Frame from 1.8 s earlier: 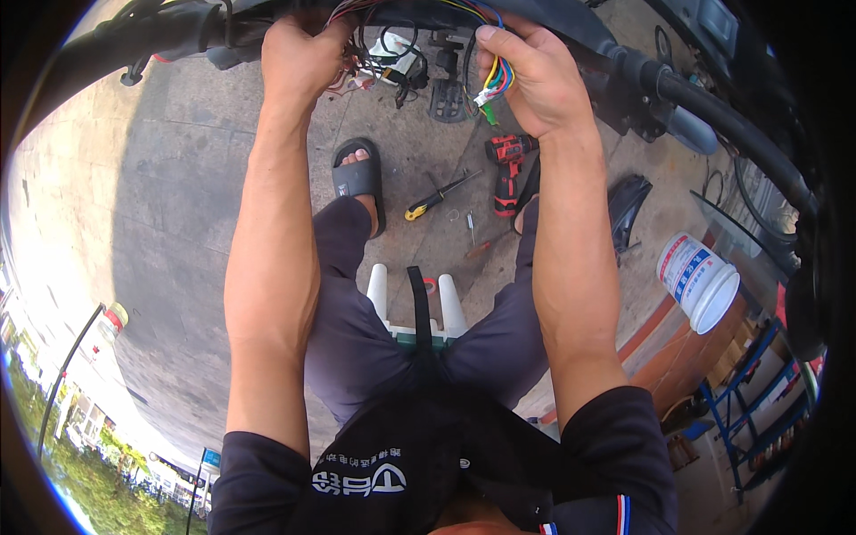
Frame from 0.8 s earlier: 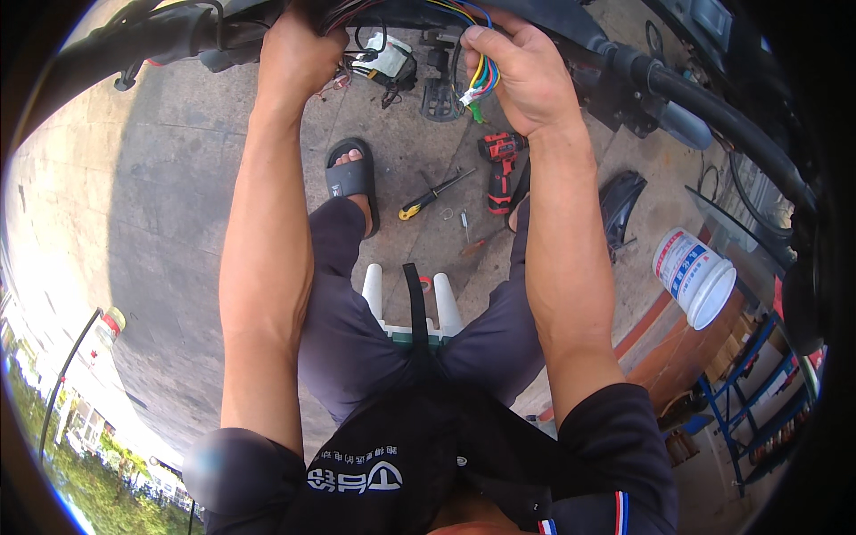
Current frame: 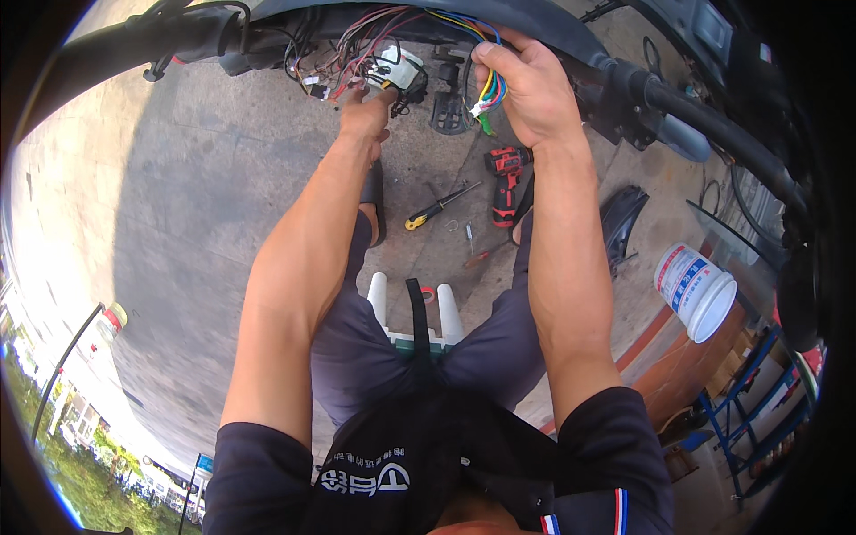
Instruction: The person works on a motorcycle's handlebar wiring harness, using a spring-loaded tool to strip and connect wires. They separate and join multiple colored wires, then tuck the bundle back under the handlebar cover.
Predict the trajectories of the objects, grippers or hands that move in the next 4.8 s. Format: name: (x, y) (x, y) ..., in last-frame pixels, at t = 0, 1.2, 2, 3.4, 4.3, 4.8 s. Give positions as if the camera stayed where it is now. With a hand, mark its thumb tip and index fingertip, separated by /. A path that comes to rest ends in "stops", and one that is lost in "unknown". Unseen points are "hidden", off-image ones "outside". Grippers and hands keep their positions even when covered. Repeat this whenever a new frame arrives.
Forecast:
blue, yellow and green wire bundle: (491, 86) (450, 62) (431, 64) (445, 68) (453, 71) (458, 67)
red, pink and black wire bundle: (356, 53) (367, 49) (370, 42) (358, 31) (371, 29) (366, 31)
left hand: (395, 92)/(377, 95) (442, 116)/(415, 78) (415, 104)/(391, 82) (361, 37)/(338, 34) (391, 41)/(404, 53) (356, 40)/(347, 30)
right hand: (480, 49)/(472, 29) (445, 79)/(429, 65) (419, 86)/(413, 77) (419, 83)/(422, 87) (432, 78)/(429, 75) (444, 73)/(429, 59)

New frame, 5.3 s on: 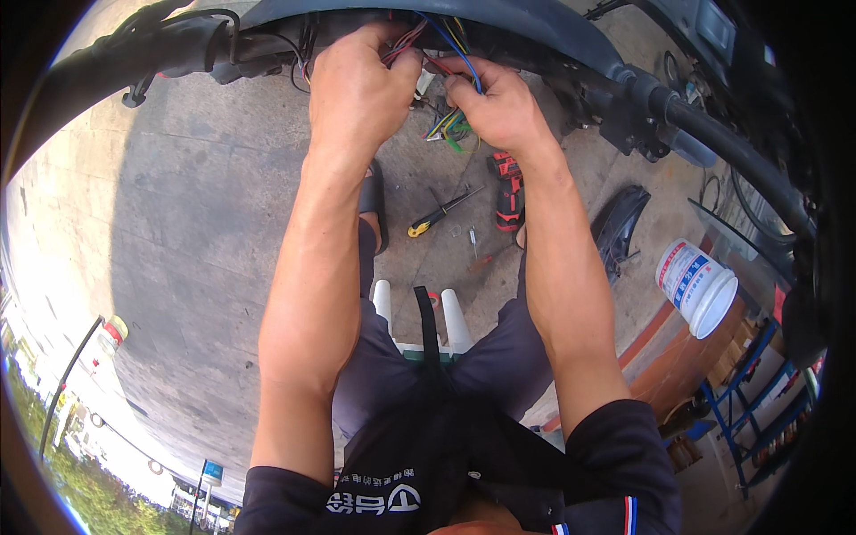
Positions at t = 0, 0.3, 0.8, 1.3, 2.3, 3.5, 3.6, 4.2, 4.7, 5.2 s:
blue, yellow and green wire bundle: (465, 72) (452, 71) (453, 71) (465, 63) (445, 80) (452, 80) (453, 80) (459, 85) (457, 90) (453, 92)
red, pink and black wire bundle: (401, 43) (427, 56) (423, 57) (424, 49) (410, 51) (384, 40) (378, 38) (374, 36) (385, 36) (384, 44)
left hand: (413, 50)/(394, 30) (435, 69)/(422, 51) (429, 77)/(420, 58) (422, 69)/(398, 54) (417, 65)/(403, 49) (380, 60)/(371, 53) (376, 55)/(371, 51) (372, 45)/(370, 44) (388, 53)/(381, 54) (402, 68)/(387, 57)
right hand: (449, 82)/(435, 68) (429, 90)/(425, 82) (431, 94)/(427, 84) (448, 73)/(435, 60) (481, 33)/(446, 42) (435, 67)/(433, 75) (430, 65)/(430, 75) (427, 72)/(432, 86) (433, 61)/(437, 79) (422, 56)/(428, 75)

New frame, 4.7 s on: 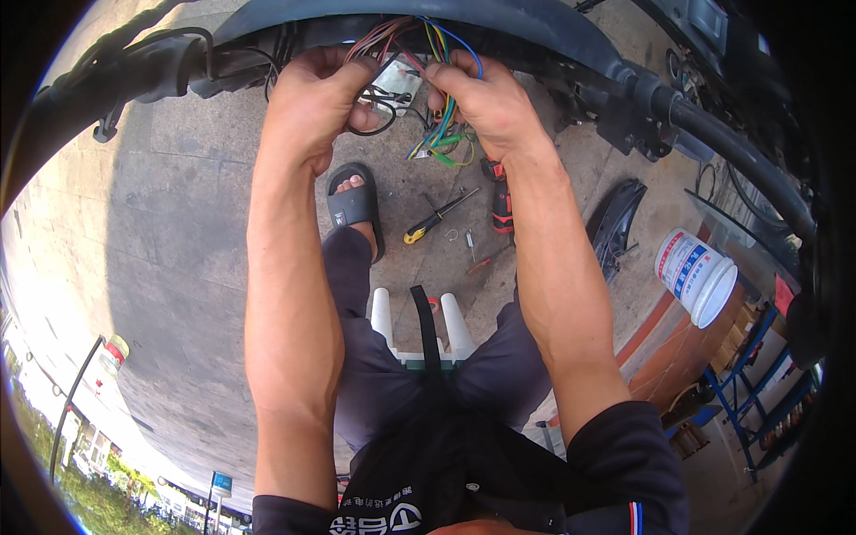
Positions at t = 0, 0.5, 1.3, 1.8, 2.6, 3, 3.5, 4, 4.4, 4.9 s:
blue, yellow and green wire bundle: (448, 96) (444, 98) (453, 101) (457, 97) (461, 100) (458, 100) (451, 95) (430, 95) (437, 97) (423, 85)
red, pink and black wire bundle: (369, 43) (369, 51) (355, 38) (344, 35) (342, 34) (342, 34) (343, 30) (345, 28) (360, 33) (387, 54)
left hand: (373, 61)/(366, 62) (389, 75)/(373, 65) (356, 46)/(353, 48) (347, 40)/(344, 44) (343, 40)/(344, 41) (335, 40)/(336, 40) (336, 38)/(337, 33) (344, 34)/(351, 26) (346, 18)/(363, 17) (377, 35)/(390, 28)
right hand: (421, 67)/(426, 85) (409, 62)/(417, 81) (421, 65)/(419, 69) (437, 50)/(433, 68) (424, 62)/(422, 64) (428, 60)/(425, 66) (438, 54)/(425, 62) (399, 65)/(399, 74) (425, 54)/(413, 59) (394, 87)/(392, 81)

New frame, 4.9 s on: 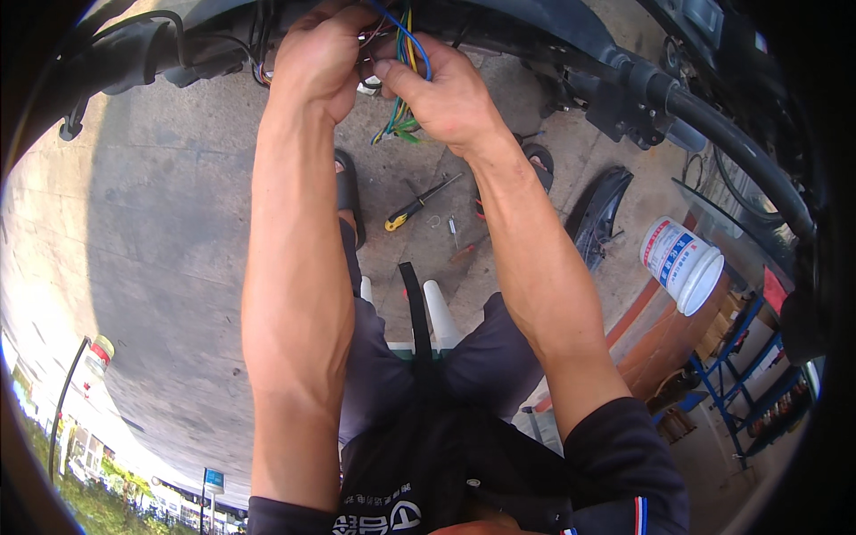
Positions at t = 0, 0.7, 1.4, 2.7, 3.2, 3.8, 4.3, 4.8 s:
blue, yellow and green wire bundle: (407, 67) (488, 28) (419, 63) (357, 105) (353, 115) (345, 93) (344, 78) (344, 73)
red, pink and black wire bundle: (369, 35) (381, 56) (384, 8) hidden hidden hidden (337, 21) (345, 14)
left hand: (359, 15)/(373, 8) (474, 23)/(468, 8) (405, 17)/outside (358, 3)/outside outside outside outside outside
right hand: (376, 68)/(374, 63) (465, 82)/(447, 44) (381, 98)/(394, 82) (482, 38)/(472, 35) (490, 38)/(478, 32) (476, 43)/(463, 35) stops

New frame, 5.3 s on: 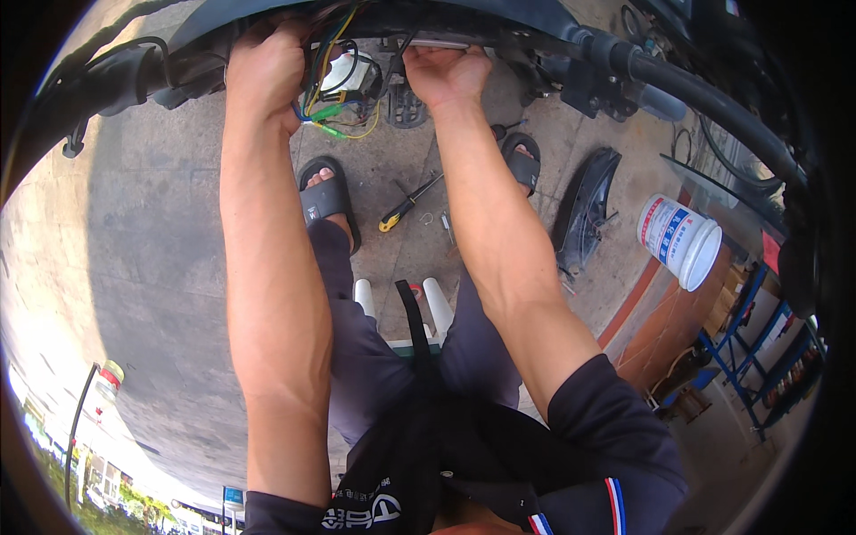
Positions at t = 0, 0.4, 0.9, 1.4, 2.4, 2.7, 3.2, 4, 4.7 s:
blue, yellow and green wire bundle: (321, 80) (323, 82) (321, 82) (324, 84) (324, 80) (324, 82) (322, 77) (369, 83) (383, 13)
red, pink and black wire bundle: (325, 24) (320, 26) (319, 26) (325, 24) (324, 21) (320, 24) (320, 25) (349, 25) (337, 76)
left hand: (305, 13)/(316, 8) (311, 4)/outside (314, 3)/outside (317, 7)/outside (318, 3)/outside (317, 1)/outside (308, 19)/(320, 11) (353, 31)/(350, 17) (411, 84)/(377, 27)
right hand: (468, 31)/(450, 15) (472, 24)/(446, 9) (466, 23)/(451, 16) (469, 22)/(421, 5) (447, 40)/(403, 22) (438, 47)/(386, 31) (437, 56)/(397, 31) (425, 43)/(415, 47) (405, 23)/(382, 26)

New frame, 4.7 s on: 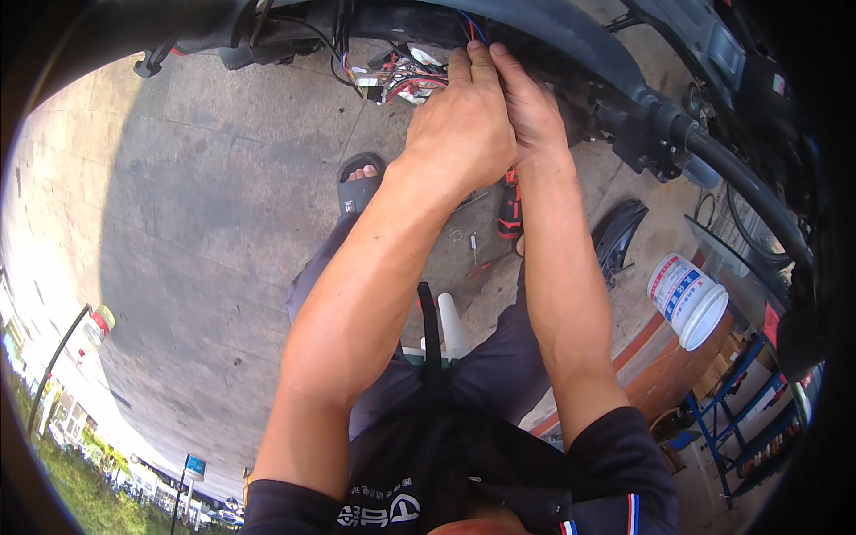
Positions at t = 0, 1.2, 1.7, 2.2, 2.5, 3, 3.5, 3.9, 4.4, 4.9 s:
blue, yellow and green wire bundle: (476, 32) (448, 91) (431, 88) (454, 99) (491, 103) (497, 89) (504, 83) (508, 83) (497, 98) (494, 99)
red, pink and black wire bundle: (421, 80) (437, 41) (434, 43) (429, 43) (417, 46) (414, 44) (430, 38) (413, 32) stops
left hand: (491, 107)/(467, 44) (437, 61)/(419, 27) (423, 41)/(419, 43) (406, 47)/(412, 37) (385, 59)/(395, 36) (399, 51)/(398, 47) (430, 51)/(416, 23) (407, 12)/(394, 6) (400, 3)/outside (396, 24)/(388, 21)
right hand: (493, 47)/(469, 43) (480, 44)/(494, 26) (449, 73)/(446, 72) (457, 87)/(446, 88) (504, 71)/(482, 66) (473, 91)/(499, 46) (481, 68)/(496, 43) (493, 62)/(511, 43) (490, 55)/(502, 37) (481, 57)/(486, 32)

